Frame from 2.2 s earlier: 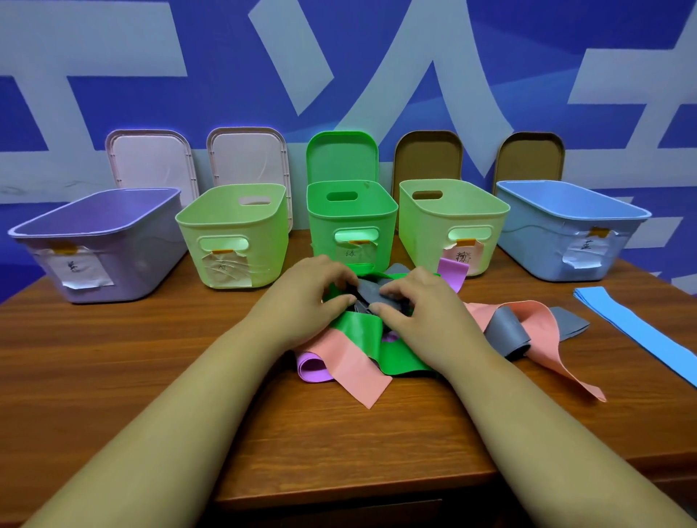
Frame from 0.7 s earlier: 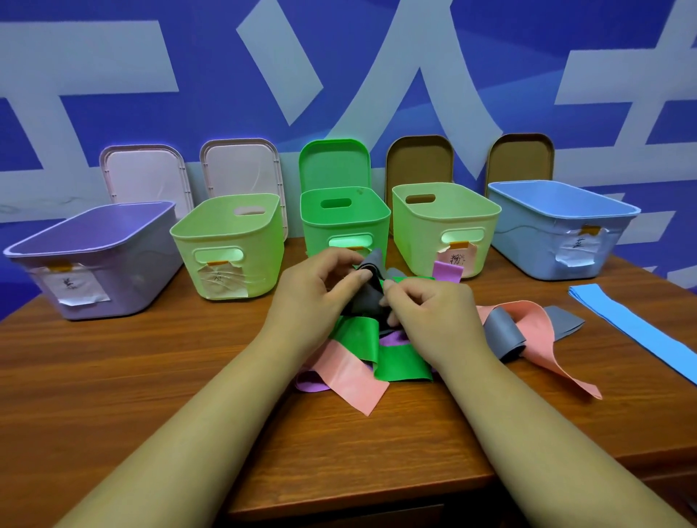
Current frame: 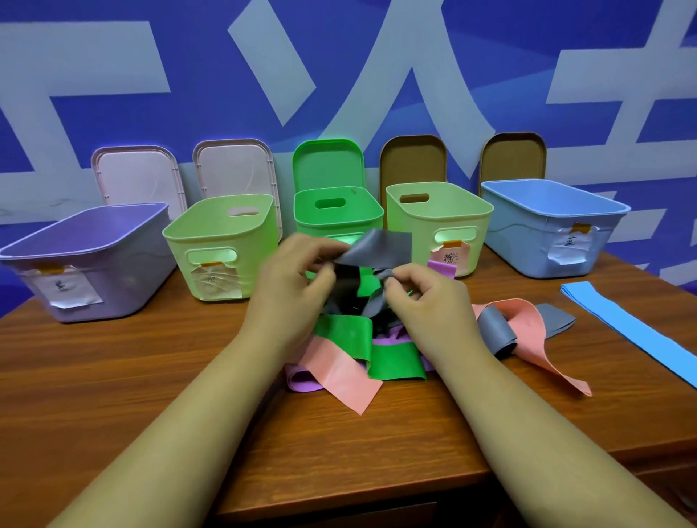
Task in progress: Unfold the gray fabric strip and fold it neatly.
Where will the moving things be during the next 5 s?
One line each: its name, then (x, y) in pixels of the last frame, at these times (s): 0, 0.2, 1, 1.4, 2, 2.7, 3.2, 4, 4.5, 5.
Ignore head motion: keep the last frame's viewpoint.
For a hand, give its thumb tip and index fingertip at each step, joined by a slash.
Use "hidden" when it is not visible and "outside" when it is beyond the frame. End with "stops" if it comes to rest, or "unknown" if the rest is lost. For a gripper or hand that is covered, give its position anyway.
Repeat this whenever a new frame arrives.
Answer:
gray fabric strip: (372, 259) (337, 264) (349, 325) (352, 322) (359, 294) (330, 192) (234, 249) (190, 390) (200, 429) (200, 429)
left hand: (325, 267)/(343, 249) (253, 236)/(259, 214) (340, 292)/(371, 266) (356, 291)/(378, 277) (342, 179)/(350, 176) (311, 49)/(327, 34) (242, 317)/(260, 311) (173, 443)/(156, 406) (210, 372)/(193, 368) (324, 308)/(339, 298)
right hand: (392, 282)/(387, 288) (422, 270)/(415, 287) (408, 268)/(403, 290) (412, 265)/(409, 290) (409, 264)/(401, 289) (332, 78)/(325, 100) (260, 118)/(250, 130) (212, 313)/(227, 306) (253, 269)/(249, 271) (373, 286)/(369, 290)

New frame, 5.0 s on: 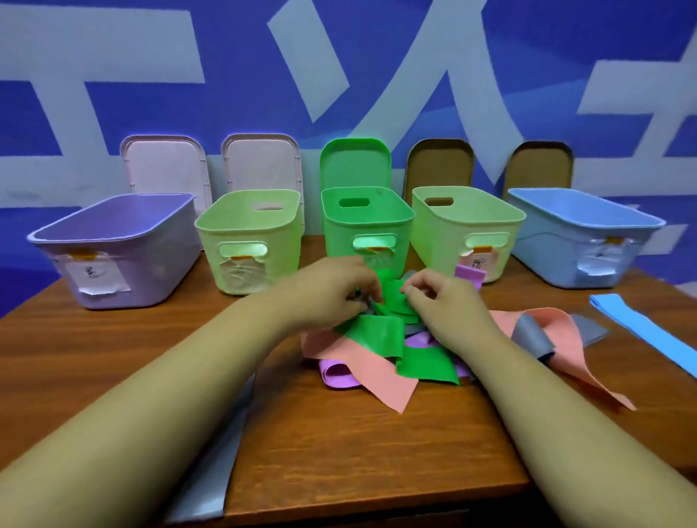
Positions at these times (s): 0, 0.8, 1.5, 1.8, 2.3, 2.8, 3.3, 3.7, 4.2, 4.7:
gray fabric strip: (367, 307) (363, 300) (373, 278) (391, 273) (389, 285) (384, 276) (401, 307) (397, 311) (399, 223) (411, 192)
left hand: (359, 307)/(374, 298) (358, 290)/(350, 286) (376, 261)/(372, 264) (390, 283)/(385, 277) (375, 276)/(375, 283) (327, 224)/(324, 234) (387, 289)/(398, 271) (394, 285)/(401, 278) (394, 144)/(402, 136) (396, 73)/(403, 64)
right hand: (408, 288)/(404, 292) (399, 290)/(394, 291) (395, 275)/(390, 255) (399, 268)/(387, 289) (396, 284)/(388, 305) (463, 274)/(439, 266) (446, 263)/(426, 246) (435, 267)/(415, 253) (421, 270)/(404, 265) (438, 232)/(417, 251)

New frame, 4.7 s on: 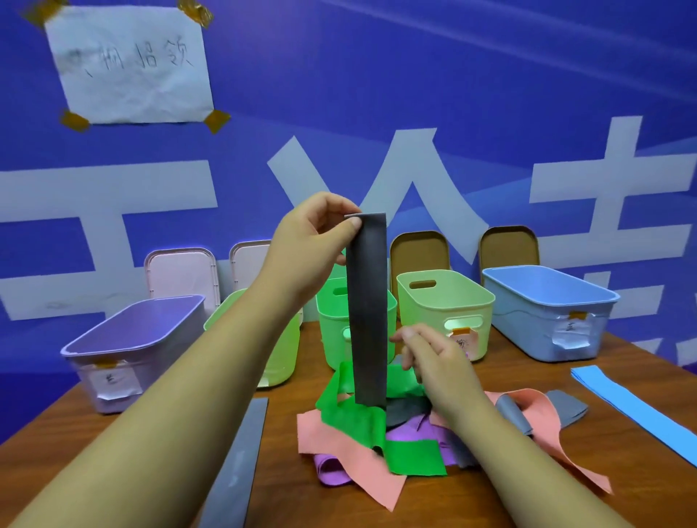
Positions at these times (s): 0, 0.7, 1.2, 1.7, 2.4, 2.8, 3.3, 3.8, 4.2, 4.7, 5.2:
gray fabric strip: (368, 310) (294, 330) (217, 447) (210, 496) (215, 513) (225, 514) stops
gray fabric strip: (406, 409) (406, 409) (406, 409) (406, 409) (406, 409) (406, 409) (403, 409) (395, 397) (383, 352) (335, 359) (325, 394)
left hand: (352, 219)/(357, 215) (315, 339)/(319, 343) (217, 492)/(219, 472) outside/(205, 502) outside/(191, 504) (296, 427)/(292, 428) (400, 423)/(382, 404) (380, 388)/(365, 403) (370, 326)/(363, 349) (323, 340)/(320, 359) (324, 374)/(315, 394)
right hand: (406, 328)/(391, 345) (314, 240)/(306, 247) (257, 328)/(258, 328) (246, 396)/(262, 395) (255, 403)/(269, 397) (324, 364)/(329, 372) (429, 400)/(412, 396) (418, 398)/(411, 398) (400, 376)/(388, 379) (349, 336)/(372, 364) (335, 366)/(338, 403)

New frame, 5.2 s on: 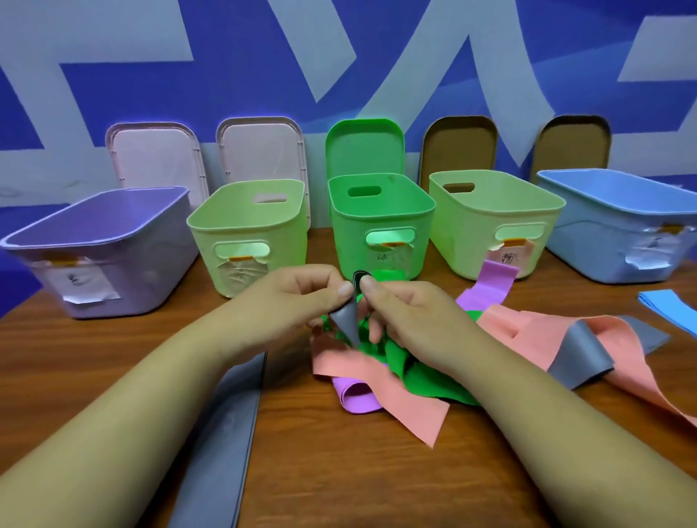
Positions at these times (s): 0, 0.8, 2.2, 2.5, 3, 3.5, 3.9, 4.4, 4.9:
gray fabric strip: (350, 310) (359, 303) (366, 282) (367, 266) (361, 313) (373, 320) (357, 316) (378, 235) (399, 195)
left hand: (350, 286)/(338, 310) (332, 292)/(314, 311) (320, 280)/(313, 277) (326, 277)/(318, 286) (355, 308)/(354, 294) (388, 308)/(399, 254) (365, 278)/(377, 273) (368, 120)/(371, 109) (366, 40)/(371, 32)
right hand: (364, 277)/(363, 321) (373, 308)/(391, 334) (411, 267)/(402, 282) (425, 248)/(407, 251) (422, 252)/(425, 280) (404, 262)/(383, 271) (414, 290)/(383, 277) (408, 268)/(383, 250) (394, 268)/(381, 271)

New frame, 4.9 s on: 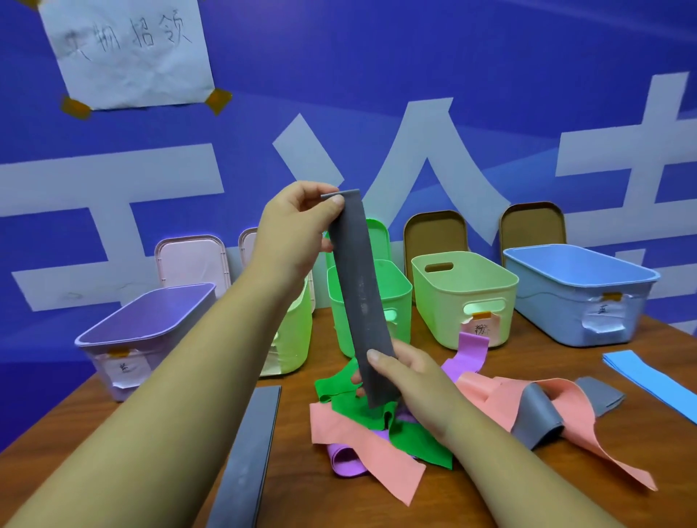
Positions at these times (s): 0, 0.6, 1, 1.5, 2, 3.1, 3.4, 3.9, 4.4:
gray fabric strip: (360, 297) (324, 307) (296, 382) (230, 455) outside (231, 481) stops
gray fabric strip: (536, 415) (536, 415) (536, 415) (536, 415) (536, 415) (536, 415) (536, 415) (509, 439) (468, 368)
left hand: (333, 201)/(336, 195) (249, 256)/(248, 230) (212, 391)/(218, 379) outside outside (294, 481)/(284, 494) (414, 425)/(418, 423) (505, 453)/(494, 424) (441, 349)/(435, 358)
right hand: (369, 347)/(361, 349) (381, 350)/(382, 343) (388, 333)/(385, 331) (318, 338)/(317, 339) (277, 388)/(272, 376) (346, 355)/(342, 363) (457, 376)/(446, 379) (502, 360)/(487, 362) (501, 362)/(490, 377)

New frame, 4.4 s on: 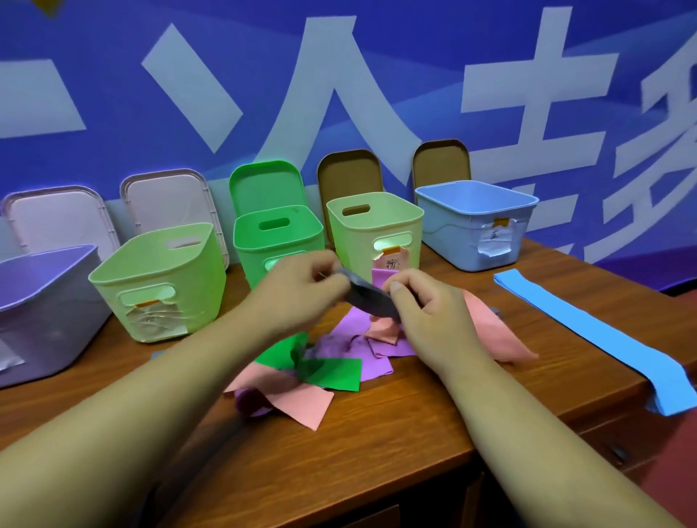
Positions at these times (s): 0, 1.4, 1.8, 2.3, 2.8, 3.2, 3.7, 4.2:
gray fabric strip: (368, 296) (247, 306) (231, 325) (253, 327) (250, 277) (261, 270) (242, 262) (238, 271)
left hand: (341, 280)/(337, 290) (194, 258)/(200, 264) (190, 274)/(201, 271) (191, 272)/(206, 276) (213, 192)/(219, 207) (202, 152)/(220, 164) (183, 135)/(202, 143) (176, 154)/(190, 174)
right hand: (398, 286)/(388, 301) (261, 311)/(264, 314) (242, 345)/(252, 344) (298, 273)/(298, 277) (310, 272)/(311, 265) (279, 277)/(274, 276) (255, 301)/(259, 319) (261, 310)/(254, 318)

